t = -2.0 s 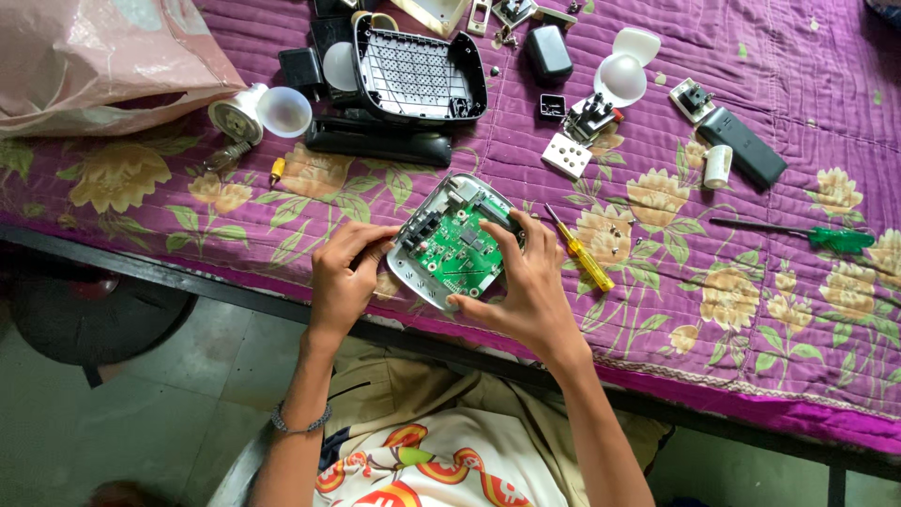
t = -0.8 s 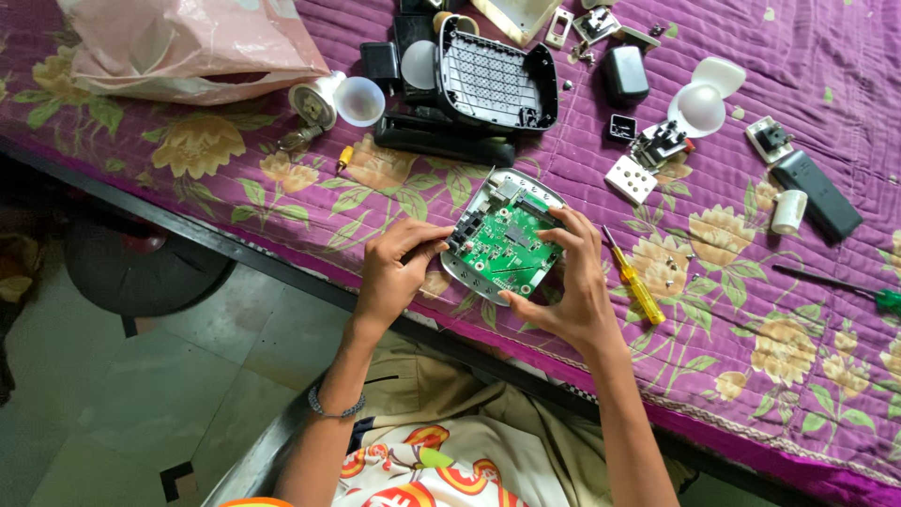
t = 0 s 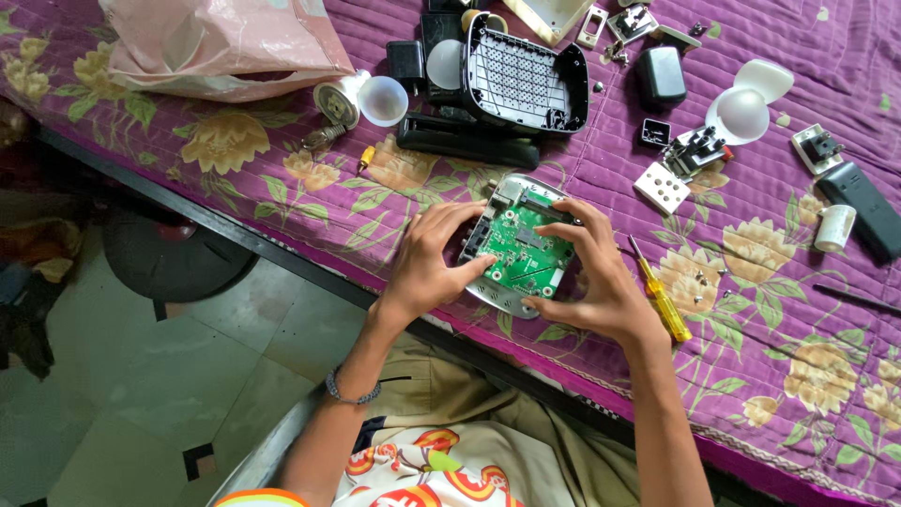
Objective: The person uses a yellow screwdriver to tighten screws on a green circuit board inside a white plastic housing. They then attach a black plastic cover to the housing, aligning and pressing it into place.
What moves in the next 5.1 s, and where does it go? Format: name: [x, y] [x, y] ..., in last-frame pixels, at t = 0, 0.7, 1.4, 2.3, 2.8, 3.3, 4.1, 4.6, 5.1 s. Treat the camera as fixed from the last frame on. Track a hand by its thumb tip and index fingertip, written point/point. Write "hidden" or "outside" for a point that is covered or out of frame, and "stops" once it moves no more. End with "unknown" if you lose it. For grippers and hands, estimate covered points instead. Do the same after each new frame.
white plastic housing with green circuit board: [518, 246] [515, 242] [511, 243] [509, 262] [513, 273] [508, 267] [508, 266] [508, 266] [531, 275]
black plastic cover: [525, 80] [525, 80] [525, 80] [525, 80] [525, 80] [525, 80] [537, 71] [549, 101] [549, 101]
left hand: [488, 261]/[480, 207] [494, 252]/[480, 199] [482, 244]/[476, 202] [476, 248]/[489, 210] [485, 250]/[500, 217] [486, 238]/[491, 196] [493, 114]/[497, 109] [505, 222]/[513, 189] [524, 239]/[528, 214]
right hand: [526, 307]/[539, 229] [514, 303]/[537, 232] [565, 255]/[592, 212] [646, 300]/[650, 281] [732, 333]/[753, 316] [699, 301]/[735, 285] [722, 311]/[725, 300] [722, 309]/[738, 292] [715, 308]/[728, 296]

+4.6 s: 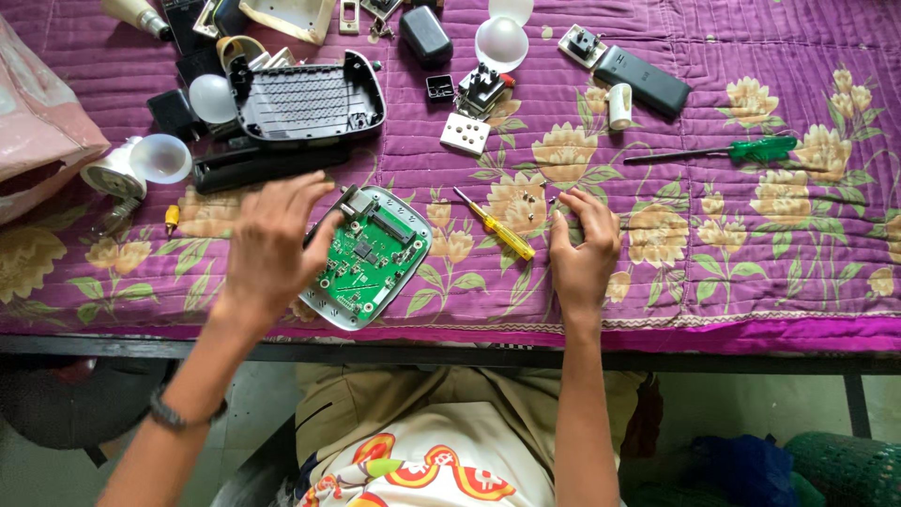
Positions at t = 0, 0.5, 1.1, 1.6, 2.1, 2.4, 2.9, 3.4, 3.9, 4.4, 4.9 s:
white plastic housing with green circuit board: [365, 258] [389, 256] [414, 263] stops
left hand: [336, 220]/[325, 188] [364, 228]/[356, 205] [407, 229]/[402, 207] [400, 223]/[398, 204] [402, 225]/[400, 203] [404, 227]/[403, 197] [389, 214]/[383, 184] [388, 213]/[384, 185] [389, 213]/[385, 185] [389, 212]/[387, 192] [389, 212]/[387, 193]
right hand: [559, 215]/[564, 195] [552, 217]/[557, 202] [574, 220]/[577, 215] [571, 218]/[575, 212] [566, 220]/[568, 209] [528, 221]/[530, 212] [426, 232]/[395, 208] [428, 237]/[394, 203] [438, 243]/[406, 214] [439, 240]/[408, 206] [439, 249]/[396, 222]

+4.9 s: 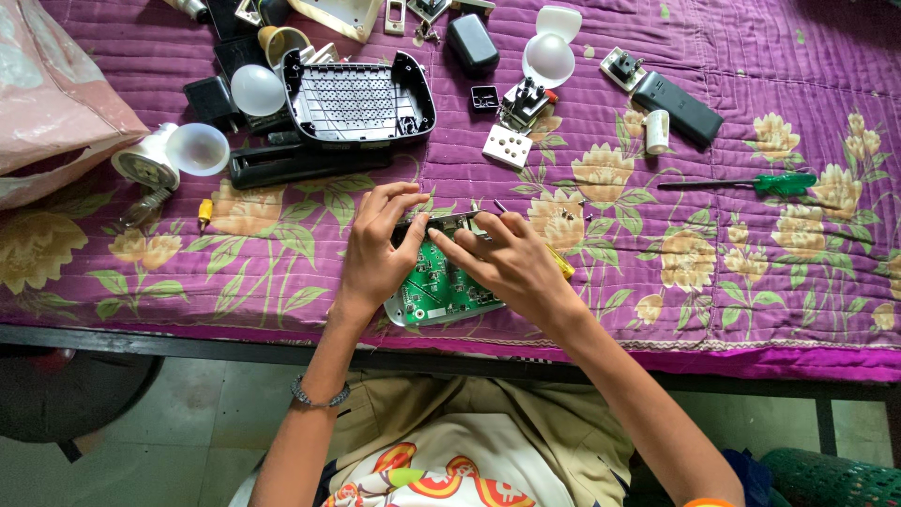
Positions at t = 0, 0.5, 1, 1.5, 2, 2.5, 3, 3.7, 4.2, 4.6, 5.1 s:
left hand: [424, 217]/[424, 198] [425, 219]/[424, 200] [423, 218]/[424, 199] [422, 221]/[423, 203] [424, 223]/[425, 204] [424, 222]/[425, 204] [423, 223]/[424, 206] [489, 272]/[500, 252] [495, 277]/[500, 261] [497, 278]/[501, 259] [473, 229]/[478, 215]
right hand: [472, 257]/[434, 229] [473, 240]/[462, 209] [472, 246]/[456, 230] [463, 247]/[450, 220] [469, 255]/[435, 235] [464, 260]/[430, 241] [490, 245]/[476, 232] [501, 270]/[500, 256] [515, 266]/[506, 265] [512, 264]/[510, 263] [539, 286]/[513, 253]

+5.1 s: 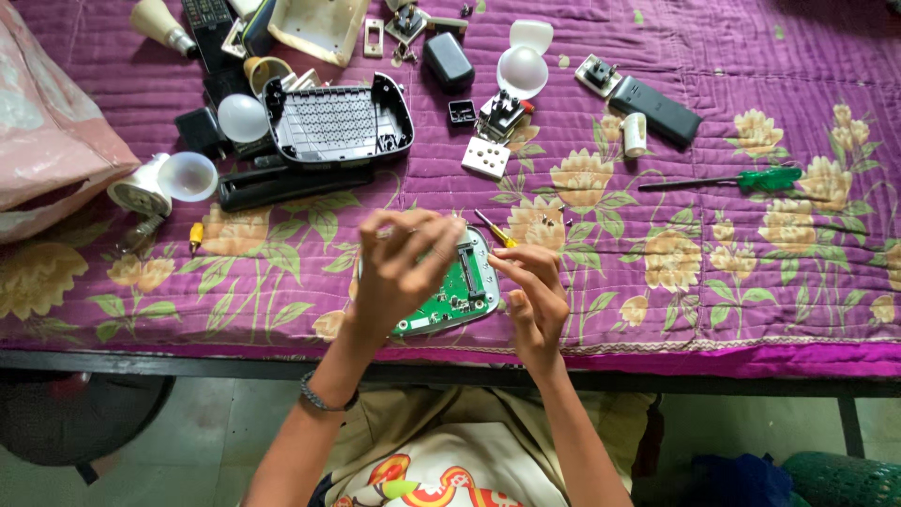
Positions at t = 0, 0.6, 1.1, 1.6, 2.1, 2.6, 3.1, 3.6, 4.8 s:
yellow screwdriver: [505, 239] [505, 239] [505, 239] [519, 245] [518, 251] [487, 238] [482, 239] [479, 237] [467, 237]
left hand: [453, 238]/[456, 225] [377, 198]/[381, 193] [376, 196]/[374, 193] [421, 237]/[412, 223] [428, 243]/[425, 231] stops
right hand: [513, 291]/[492, 260] [529, 269]/[530, 280] [527, 271]/[527, 278] [530, 272]/[551, 256] [543, 245]/[543, 239] [488, 231]/[493, 211] [478, 237]/[486, 211] [475, 235]/[480, 203] [469, 233]/[461, 199]

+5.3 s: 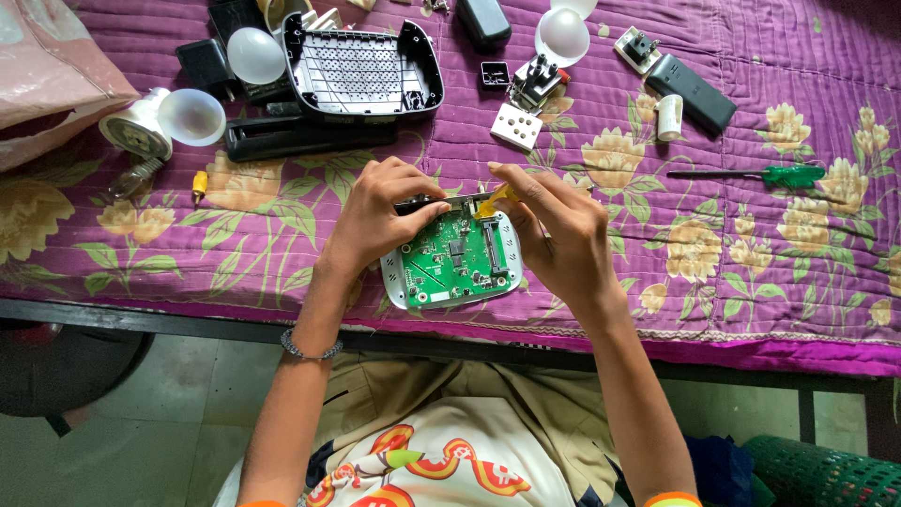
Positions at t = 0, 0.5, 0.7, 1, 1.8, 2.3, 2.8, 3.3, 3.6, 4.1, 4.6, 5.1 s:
yellow screwdriver: [494, 203] [492, 204] [492, 203] [491, 204] [490, 204] [493, 195] [476, 202] [481, 195] [476, 202] [470, 198] [490, 198] [475, 198]
left hand: [447, 212]/[440, 199] [447, 213]/[440, 201] [447, 213]/[440, 201] [447, 214]/[440, 202] [447, 213]/[440, 201] [483, 236]/[471, 210] [480, 223]/[468, 207] [471, 204]/[472, 186] [457, 215]/[473, 198] [467, 215]/[471, 194] [473, 222]/[469, 195] [460, 212]/[465, 191]
right hand: [498, 198]/[497, 161] [490, 203]/[490, 165] [488, 204]/[496, 163] [484, 205]/[496, 166] [481, 204]/[494, 166] [459, 190]/[510, 193] [487, 201]/[472, 170] [471, 186]/[502, 167] [488, 203]/[468, 163] [453, 208]/[488, 189] [459, 195]/[516, 193] [486, 197]/[467, 166]

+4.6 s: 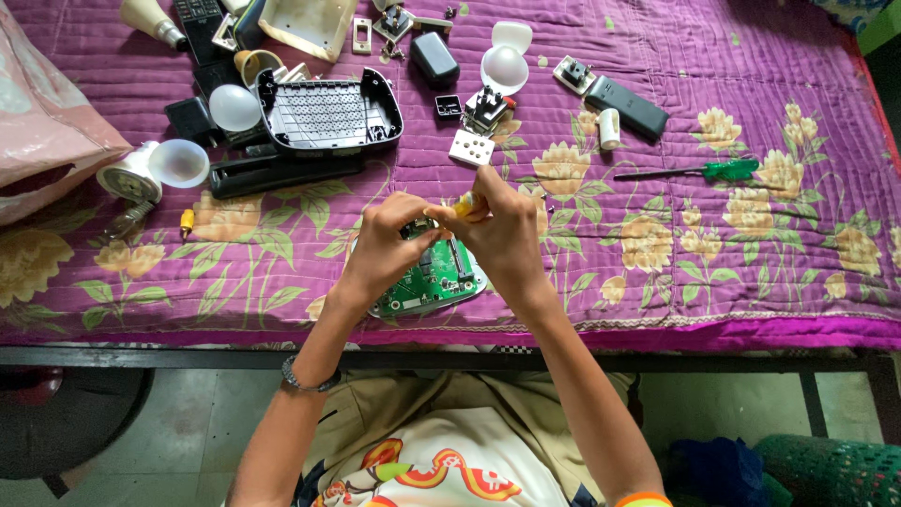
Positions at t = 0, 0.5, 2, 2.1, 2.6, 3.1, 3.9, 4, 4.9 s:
white plastic housing with green circuit board: [420, 263] [426, 264] [426, 262] [429, 262] [425, 256] [424, 258] [436, 256] stops
yellow screwdriver: [456, 211] [442, 212] [462, 204] [460, 202] [454, 200] [444, 209] [579, 206] [567, 216] [550, 218]
left hand: [446, 236]/[439, 211] [434, 229]/[436, 209] [448, 228]/[455, 210] [446, 229]/[453, 209] [449, 226]/[441, 211] [454, 225]/[428, 216] [430, 246]/[444, 230] stops
right hand: [426, 209]/[476, 203] [450, 208]/[426, 181] [444, 198]/[473, 195] [444, 205]/[471, 194] [456, 202]/[446, 186] [439, 182]/[435, 164] [607, 190]/[605, 175] [596, 202]/[597, 188] [576, 209]/[585, 196]

